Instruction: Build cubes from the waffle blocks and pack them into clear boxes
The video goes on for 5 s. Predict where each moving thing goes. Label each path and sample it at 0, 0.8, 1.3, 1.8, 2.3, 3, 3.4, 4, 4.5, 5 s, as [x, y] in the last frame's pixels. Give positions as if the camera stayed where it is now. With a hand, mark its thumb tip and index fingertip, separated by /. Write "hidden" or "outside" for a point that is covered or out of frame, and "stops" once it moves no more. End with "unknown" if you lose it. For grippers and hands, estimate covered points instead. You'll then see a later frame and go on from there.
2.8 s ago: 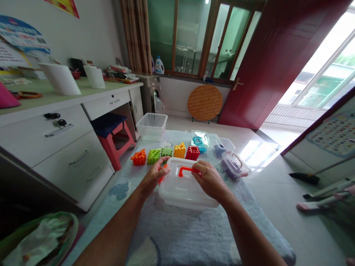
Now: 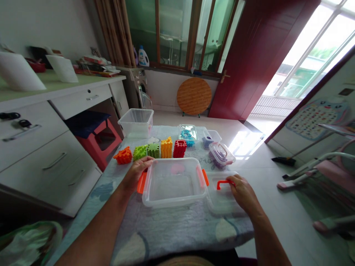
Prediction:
stack of red waffle blocks: [180, 145] [180, 145] [182, 144] [183, 143] [188, 164] [188, 181] [189, 186] [190, 189] stops
left hand: [154, 162]/[155, 163] [171, 149]/[173, 140] [181, 153]/[182, 142] [182, 149]/[183, 140] [186, 172]/[189, 163] [186, 188]/[187, 179] [188, 194]/[188, 183] [185, 187]/[191, 188] [181, 147]/[187, 144] [178, 155]/[181, 148]
right hand: [232, 184]/[225, 182] [208, 159]/[205, 158] [210, 160]/[206, 160] [210, 160]/[206, 160] [209, 160]/[206, 160] [209, 161]/[206, 161] [209, 161]/[205, 161] [209, 161]/[206, 161] stops

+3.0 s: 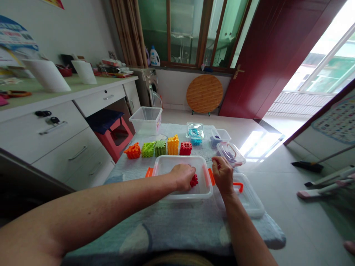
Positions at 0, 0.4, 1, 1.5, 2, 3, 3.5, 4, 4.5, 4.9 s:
stack of red waffle blocks: [192, 180] [193, 185] [194, 188] stops
stack of red waffle blocks: [186, 146] [186, 146] [186, 146] [186, 146] [187, 148] [188, 147] [190, 144] [185, 167] [183, 178] [183, 181]
left hand: [190, 187]/[191, 178] [192, 193]/[192, 182] [189, 186]/[195, 187] [186, 145]/[192, 143] [184, 153]/[187, 146] [183, 151]/[187, 146] [187, 149]/[189, 142] [180, 173]/[188, 164] [178, 182]/[184, 174] [179, 187]/[183, 176]
right hand: [215, 161]/[211, 161] [215, 161]/[211, 161] [215, 161]/[212, 161] [215, 160]/[211, 160] [213, 161]/[209, 161] [211, 165]/[206, 166] [211, 165]/[206, 165] [210, 166]/[206, 166] stops

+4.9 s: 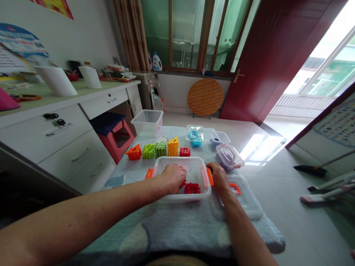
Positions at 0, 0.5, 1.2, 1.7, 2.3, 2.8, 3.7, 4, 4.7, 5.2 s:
stack of red waffle blocks: [182, 183] [179, 180] [182, 178] [186, 179] [188, 178] [190, 178] stops
left hand: [178, 188]/[182, 178] [180, 185]/[184, 176] [183, 183]/[184, 177] [185, 182]/[187, 176] [185, 179]/[189, 172] [189, 182]/[191, 176] [190, 151]/[196, 143] [194, 156]/[199, 148] [187, 161]/[192, 157] [188, 161]/[190, 157]

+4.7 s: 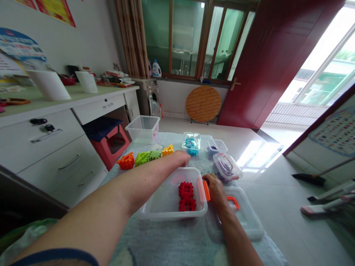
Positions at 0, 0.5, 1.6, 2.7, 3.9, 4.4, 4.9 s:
left hand: [182, 171]/[188, 166] [184, 170]/[186, 166] [163, 216]/[174, 203] [167, 208]/[170, 206] [166, 158]/[171, 139] [167, 160]/[173, 139] [168, 157]/[172, 137]

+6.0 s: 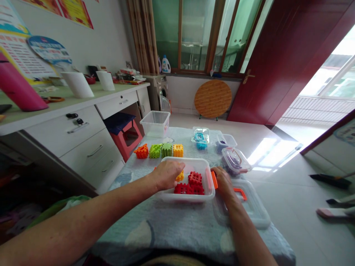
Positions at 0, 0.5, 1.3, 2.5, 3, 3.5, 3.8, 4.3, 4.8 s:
stack of yellow waffle blocks: [180, 175] [180, 180] [179, 178] hidden [183, 179] stops

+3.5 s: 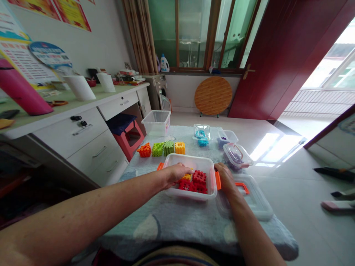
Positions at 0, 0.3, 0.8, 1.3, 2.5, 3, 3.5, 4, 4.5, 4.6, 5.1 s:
stack of yellow waffle blocks: [180, 146] [180, 146] [180, 146] [180, 146] [180, 146] [180, 146] [180, 146] [180, 146] [181, 147] [181, 146] [183, 139]

